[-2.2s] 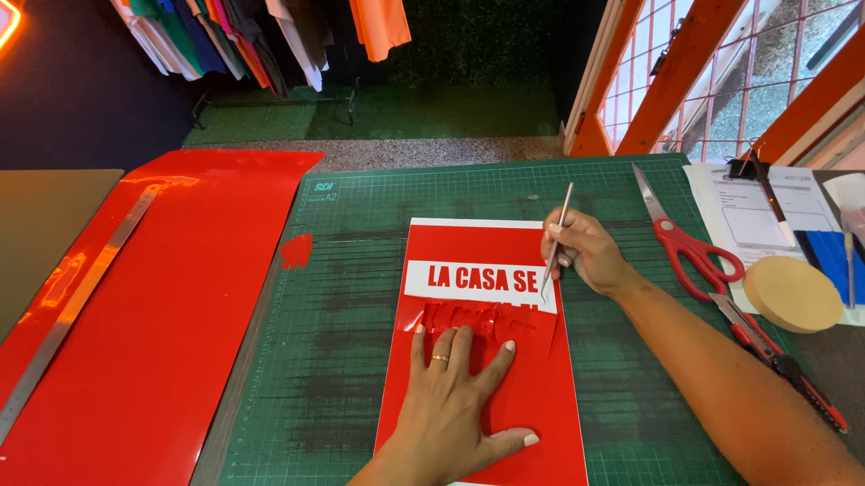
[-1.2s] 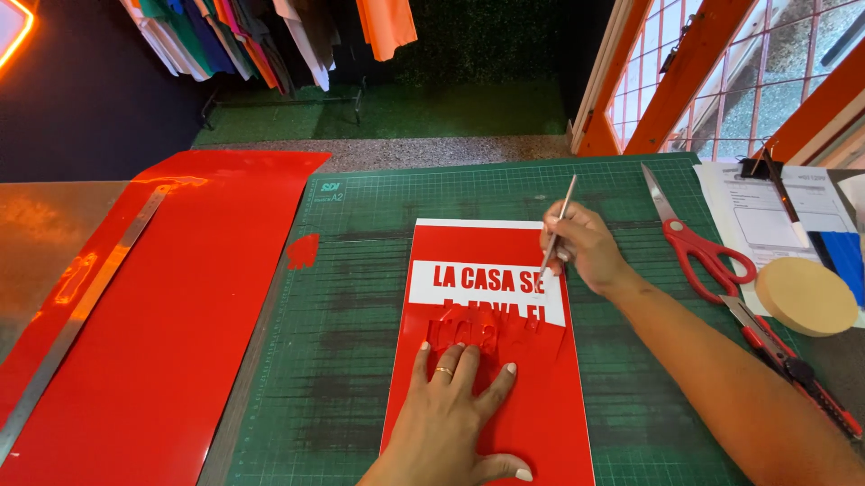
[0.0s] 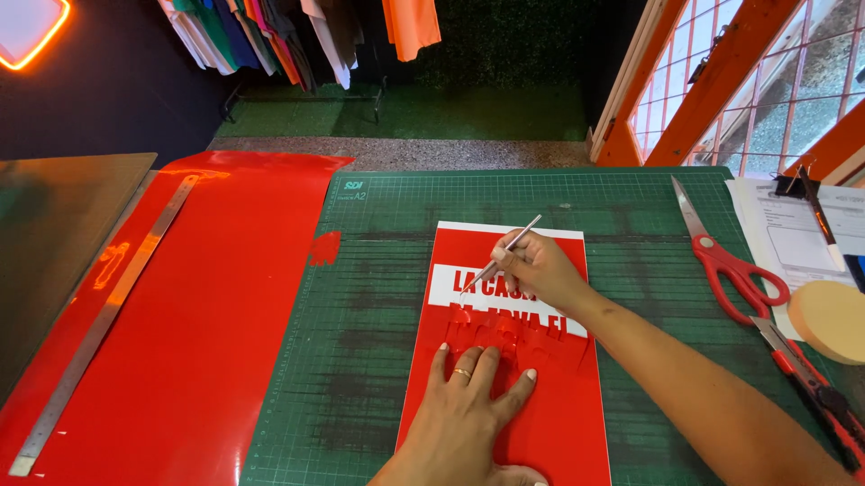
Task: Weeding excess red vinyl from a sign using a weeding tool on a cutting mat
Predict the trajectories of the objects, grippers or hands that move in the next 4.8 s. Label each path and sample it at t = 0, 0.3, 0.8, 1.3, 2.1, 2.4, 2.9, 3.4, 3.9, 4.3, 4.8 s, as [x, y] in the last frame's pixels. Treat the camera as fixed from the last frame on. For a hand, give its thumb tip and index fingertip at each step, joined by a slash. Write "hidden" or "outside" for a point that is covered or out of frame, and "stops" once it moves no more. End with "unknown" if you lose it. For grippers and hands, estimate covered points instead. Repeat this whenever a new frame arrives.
metal weeding tool: [501, 255] [500, 257] [515, 252] [511, 255] [517, 250] [518, 248] [510, 253] [511, 251] [508, 252] [508, 254] [530, 265]
excess red vinyl strip: [501, 342] [503, 342] [504, 344] [501, 348] [499, 352] [498, 356] [498, 360] [498, 364] stops
left hand: [547, 485]/[533, 372] [549, 484]/[532, 373] [550, 485]/[533, 372] [548, 480]/[530, 378] [550, 481]/[529, 386] [549, 482]/[526, 392] [546, 474]/[527, 393] [547, 472]/[522, 395] [549, 471]/[518, 401] [548, 468]/[520, 406] [550, 469]/[515, 410]
right hand: [493, 251]/[497, 261] [494, 251]/[497, 259] [510, 241]/[514, 255] [505, 244]/[508, 257] [513, 237]/[514, 249] [512, 233]/[513, 250] [502, 243]/[506, 258] [504, 241]/[505, 257] [501, 241]/[502, 256] [500, 242]/[501, 258] [515, 249]/[523, 263]

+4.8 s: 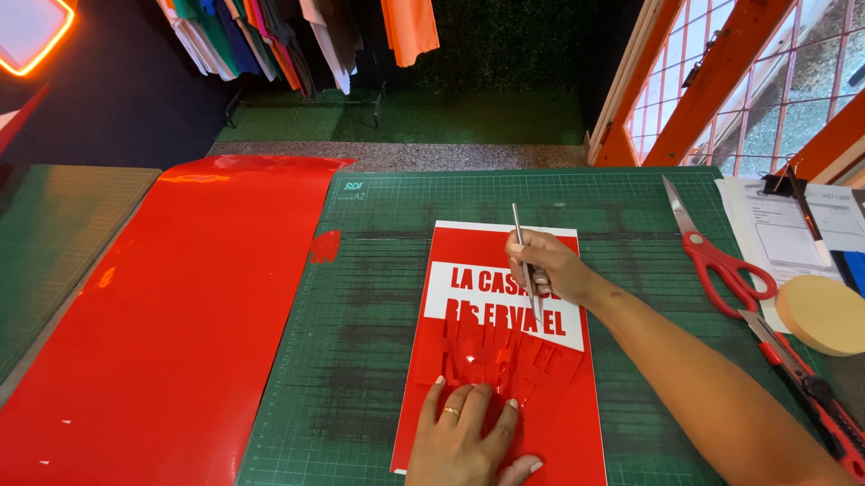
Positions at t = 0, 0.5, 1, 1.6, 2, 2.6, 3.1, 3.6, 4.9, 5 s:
metal weeding tool: [526, 263] [515, 264] [511, 266] [513, 264] [510, 264] [507, 264] [501, 265] stops
excess red vinyl strip: [496, 366] [496, 366] [497, 365] [497, 366] [497, 367] [496, 368] [495, 369] [494, 370] [495, 383] [495, 386]
left hand: [545, 460]/[511, 404] [543, 461]/[509, 405] [543, 460]/[507, 402] [543, 460]/[507, 400] [544, 461]/[508, 402] [533, 460]/[508, 404] [531, 459]/[506, 402] [531, 457]/[506, 401] [527, 452]/[515, 420] [524, 449]/[514, 424]
right hand: [511, 248]/[518, 261] [505, 249]/[511, 265] [502, 251]/[509, 267] [503, 250]/[511, 265] [499, 252]/[509, 267] [498, 254]/[506, 272] [490, 257]/[506, 269] [488, 259]/[508, 271] [487, 261]/[497, 272] [487, 262]/[495, 273]

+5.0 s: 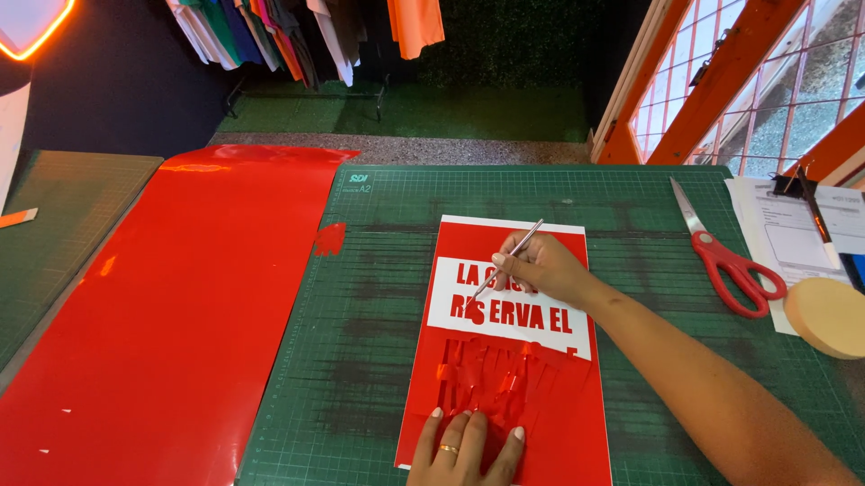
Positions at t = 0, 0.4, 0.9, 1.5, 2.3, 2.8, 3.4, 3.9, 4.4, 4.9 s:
metal weeding tool: [504, 265] [507, 262] [593, 233] [626, 301] [619, 300] [601, 314] [590, 314] [589, 314] [584, 319] [581, 329]
left hand: [528, 448]/[519, 422] [539, 477]/[520, 434] [523, 444]/[521, 425] [521, 442]/[523, 426] [527, 450]/[522, 435] [528, 446]/[525, 440] [530, 445]/[525, 439] [528, 446]/[528, 438] [531, 449]/[518, 440] [529, 452]/[529, 442]
right hand: [494, 258]/[501, 270] [500, 252]/[507, 266] [584, 231]/[583, 241] [623, 294]/[626, 294] [608, 294]/[616, 295] [593, 312]/[602, 312] [584, 313]/[592, 312] [587, 299]/[599, 316] [576, 296]/[598, 319] [572, 313]/[597, 333]

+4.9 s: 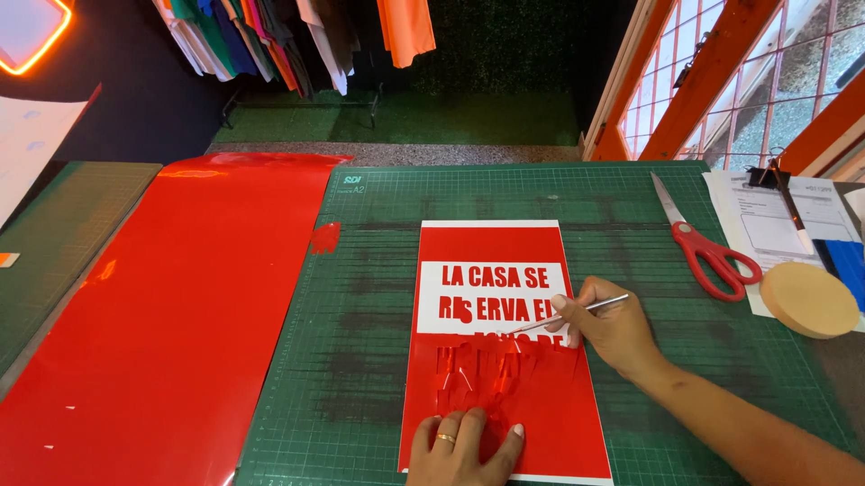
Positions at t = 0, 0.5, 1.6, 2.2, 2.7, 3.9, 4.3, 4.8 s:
metal weeding tool: [565, 316] [561, 300] [508, 288] [498, 296] [496, 300] [513, 294] [513, 292] [524, 274]
excess red vinyl strip: [493, 385] [492, 384] [493, 386] [492, 386] [493, 385] [492, 396] [489, 404] [485, 408]
left hand: [518, 434]/[517, 424] [520, 435]/[516, 422] [521, 447]/[519, 422] [521, 446]/[519, 422] [522, 445]/[520, 421] [525, 461]/[518, 433] [513, 452]/[479, 446] [503, 462]/[469, 447]
right hand: [556, 301]/[580, 319] [552, 280]/[570, 303] [501, 270]/[500, 291] [496, 278]/[482, 298] [493, 283]/[484, 302] [506, 284]/[522, 282] [505, 282]/[520, 279] [509, 277]/[504, 284]

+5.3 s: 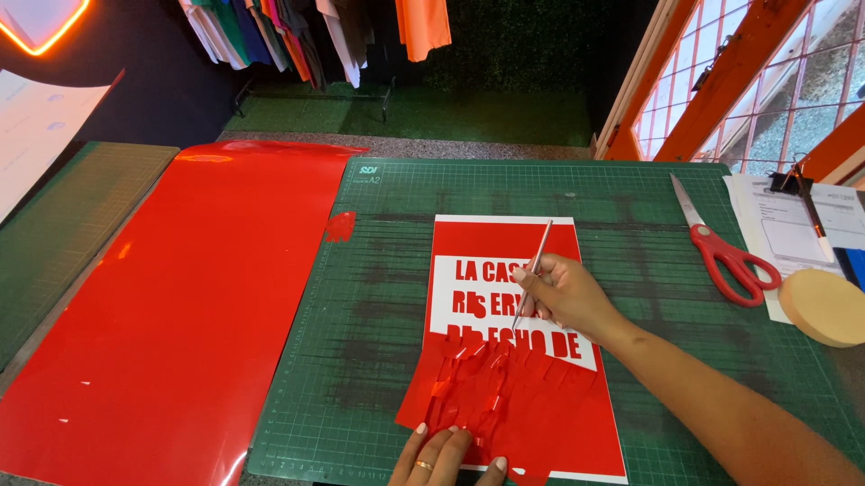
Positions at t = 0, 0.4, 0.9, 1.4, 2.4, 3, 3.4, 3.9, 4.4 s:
left hand: [504, 463]/[499, 452] [493, 459]/[489, 453] [488, 459]/[454, 440] [487, 469]/[452, 451] [483, 468]/[450, 450] [484, 469]/[449, 450] [484, 469]/[450, 451] outside/[454, 464] [451, 480]/[452, 481]

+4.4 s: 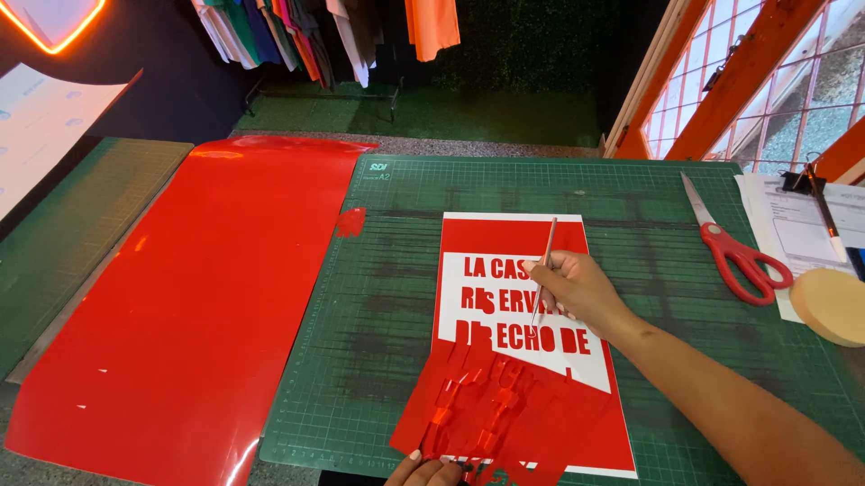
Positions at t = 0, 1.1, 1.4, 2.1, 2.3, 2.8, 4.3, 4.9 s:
metal weeding tool: [543, 277] [524, 281] [541, 264] [537, 266] [539, 264] [539, 265] [627, 228] [710, 396]
excess red vinyl strip: [496, 414] [496, 406] [507, 386] [505, 400] [506, 402] [503, 405] [559, 319] [568, 317]
red and white sign sheet: [519, 331] [521, 325] [531, 312] stops
left hand: [458, 474]/[459, 475] [498, 468]/[466, 455] [503, 446]/[512, 435] [515, 476]/[489, 454] [506, 477]/[482, 455] [495, 481]/[472, 456] [501, 337]/[560, 306] [503, 329]/[568, 300]
right hand: [527, 264]/[538, 283] [512, 304]/[498, 261] [521, 291]/[515, 242] [518, 289]/[513, 243] [519, 287]/[513, 244] [520, 290]/[515, 244] [645, 221]/[600, 205] [678, 385]/[660, 380]

